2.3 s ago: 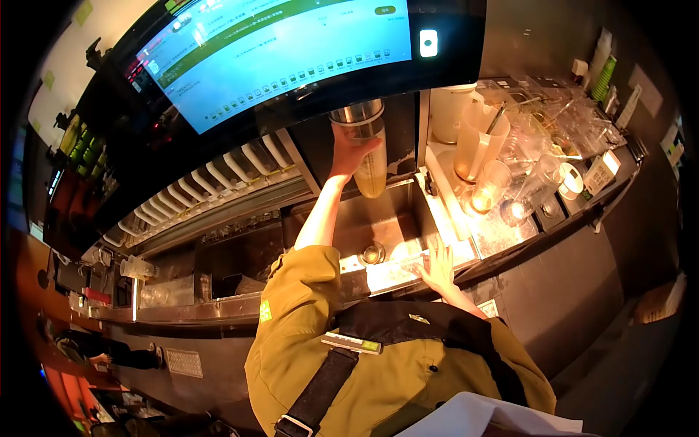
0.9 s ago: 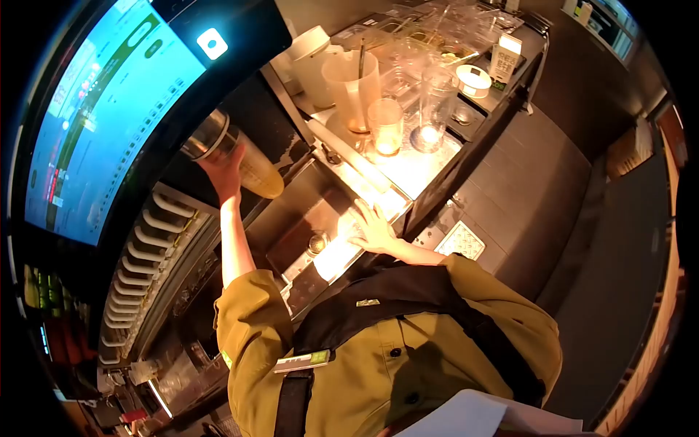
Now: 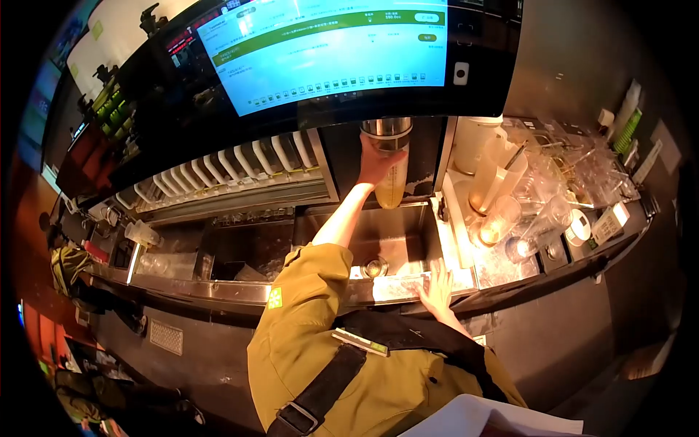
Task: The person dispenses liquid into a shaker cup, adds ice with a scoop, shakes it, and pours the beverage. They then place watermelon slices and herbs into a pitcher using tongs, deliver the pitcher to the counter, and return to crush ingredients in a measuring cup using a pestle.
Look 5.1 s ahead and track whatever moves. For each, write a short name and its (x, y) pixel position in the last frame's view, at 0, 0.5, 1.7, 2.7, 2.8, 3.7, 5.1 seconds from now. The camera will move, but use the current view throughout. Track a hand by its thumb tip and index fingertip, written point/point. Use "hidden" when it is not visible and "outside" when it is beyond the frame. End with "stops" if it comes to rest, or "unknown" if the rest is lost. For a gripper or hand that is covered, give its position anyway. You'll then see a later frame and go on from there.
clear shaker cup: (390, 170) (389, 172) (281, 215) (144, 264) (145, 264) (149, 271) (144, 271)
metal ice scoop: hidden hidden hidden (232, 263) (252, 250) (270, 261) (160, 246)
left hand: (403, 155)/(381, 126) (404, 152)/(379, 127) (285, 212)/(243, 203) (149, 261)/(130, 266) (149, 261)/(130, 267) (144, 260)/(125, 255) (145, 262)/(123, 259)
right hand: (417, 285)/(434, 262) (417, 285)/(433, 262) (377, 271)/(377, 255) (237, 256)/(244, 253) (255, 246)/(265, 245) (274, 249)/(281, 251) (166, 236)/(171, 239)

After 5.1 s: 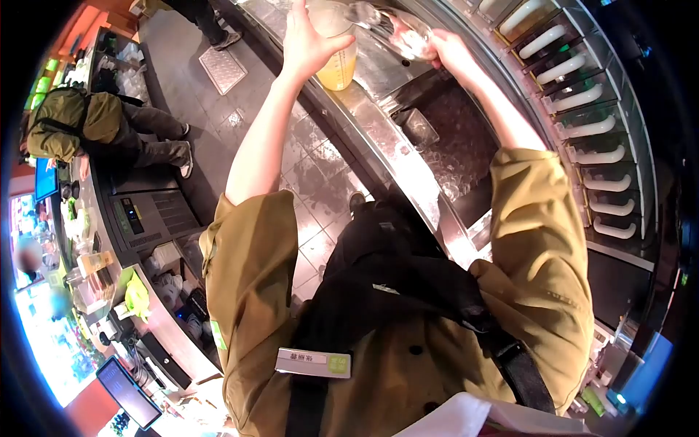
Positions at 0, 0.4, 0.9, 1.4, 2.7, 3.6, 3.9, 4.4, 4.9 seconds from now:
clear shaker cup: (332, 46) (273, 36) outside outside outside outside outside outside outside
clear domed shaker lid: hidden hidden (331, 18) outside outside (204, 2) (208, 8) outside outside
metal ice scoop: (395, 32) (446, 128) hidden hidden hidden hidden hidden hidden hidden
left hand: (353, 36)/outside (277, 17)/(213, 3) outside outside outside outside outside outside outside
right hand: (426, 38)/(427, 49) (467, 129)/(471, 131) (319, 19)/(327, 14) outside outside (205, 19)/outside (185, 9)/outside (163, 7)/outside outside

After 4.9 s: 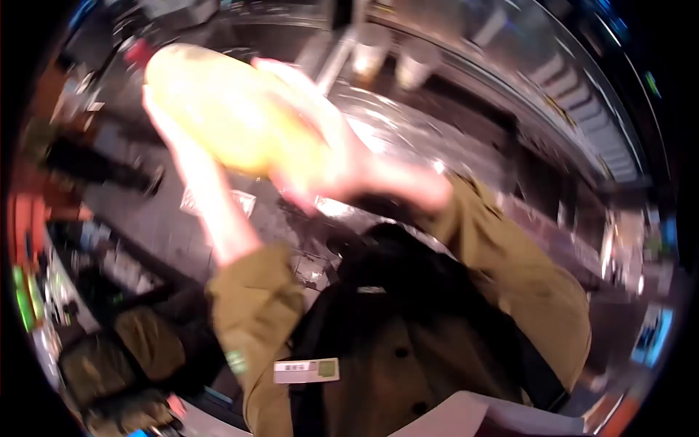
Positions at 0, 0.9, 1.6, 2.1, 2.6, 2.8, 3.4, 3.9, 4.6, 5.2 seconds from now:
clear shaker cup: (216, 107) (206, 100) (216, 97) (239, 85) (263, 72) (272, 60) (294, 84) (265, 175) (273, 192) (309, 169)
clear domed shaker lid: (289, 147) (278, 181) (280, 168) (304, 147) (332, 125) (327, 98) (333, 70) (229, 169) (263, 178) (308, 153)
small clear shaker cap: (320, 169) (319, 217) (312, 199) (329, 179) (368, 147) (354, 107) (352, 58) (206, 161) (251, 162) (361, 80)
printed plastic drink cup: (370, 52) (370, 52) (370, 52) (370, 52) (370, 52) (370, 52) (370, 52) (370, 48) (304, 97) (307, 105)
left hand: (148, 102)/(170, 76) (178, 63)/(211, 39) (162, 85)/(208, 49) (187, 82)/(235, 40) (232, 59)/(248, 42) (233, 76)/(249, 53) (315, 120)/(249, 82) (274, 184)/(216, 184) (291, 198)/(233, 180) (303, 178)/(296, 140)
right hand: (271, 176)/(261, 83) (304, 237)/(267, 198) (281, 189)/(260, 79) (314, 187)/(301, 109) (337, 140)/(326, 77) (356, 178)/(332, 129) (339, 62)/(316, 51) (354, 63)/(388, 53) (311, 119)/(309, 94) (358, 86)/(362, 69)

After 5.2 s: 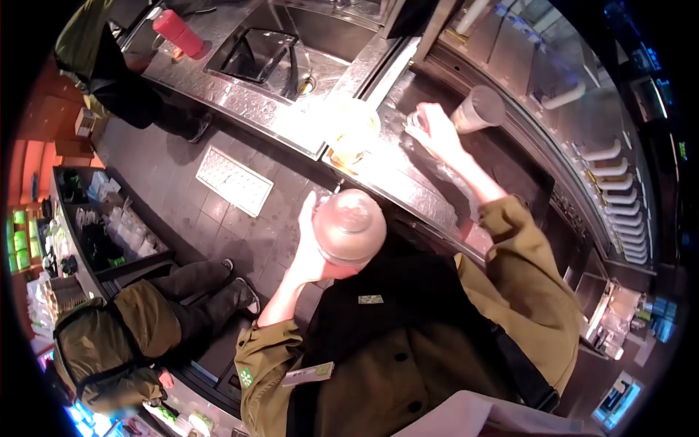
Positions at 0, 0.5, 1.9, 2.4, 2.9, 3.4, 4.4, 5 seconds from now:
clear shaker cup: (347, 240) (318, 200) (279, 178) (275, 176) (274, 174) (283, 154) (305, 232) (456, 285)
clear domed shaker lid: (349, 222) (305, 135) (353, 107) (353, 108) (354, 102) (362, 97) (473, 165) (471, 166)
left hand: (342, 261)/(337, 193) (333, 211)/(280, 137) (317, 174)/(305, 93) (318, 174)/(300, 95) (322, 173)/(306, 93) (329, 164)/(321, 83) (280, 248)/(222, 225) (461, 300)/(424, 322)
right hand: (411, 128)/(420, 108) (317, 142)/(301, 108) (384, 76)/(366, 75) (383, 76)/(368, 73) (386, 71)/(369, 66) (391, 69)/(375, 64) (479, 175)/(495, 169) (501, 242)/(504, 243)

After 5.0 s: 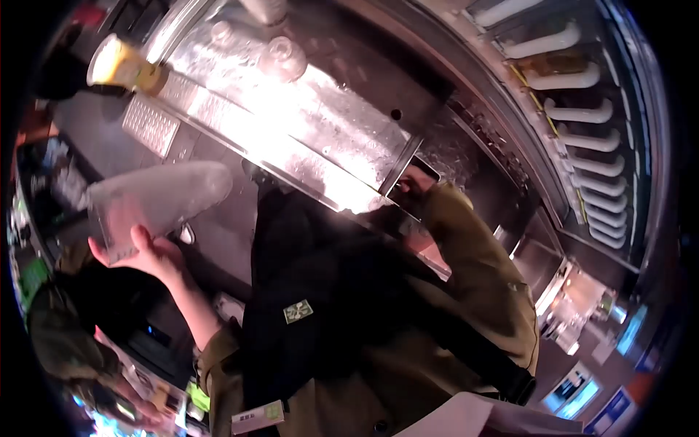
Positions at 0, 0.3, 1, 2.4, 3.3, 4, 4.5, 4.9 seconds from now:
clear shaker cup: (156, 203) (166, 231) (161, 194) (88, 154) (92, 127) (164, 214) (330, 277) (515, 343)
metal ice scoop: (418, 173) (417, 173) (438, 178) (265, 29) (156, 25) (444, 183) hidden hidden
left hand: (135, 221)/(95, 238) (153, 239)/(110, 268) (152, 194)/(97, 220) (104, 145)/(58, 162) (102, 137)/(78, 118) (176, 229)/(110, 210) (317, 326)/(281, 284) (508, 363)/(501, 357)
right hand: (392, 177)/(400, 180) (393, 178)/(403, 179) (464, 184)/(462, 192) (313, 7)/(317, 33) (173, 8)/(187, 13) (472, 193)/(475, 200) (488, 253)/(488, 242) (552, 290)/(551, 291)

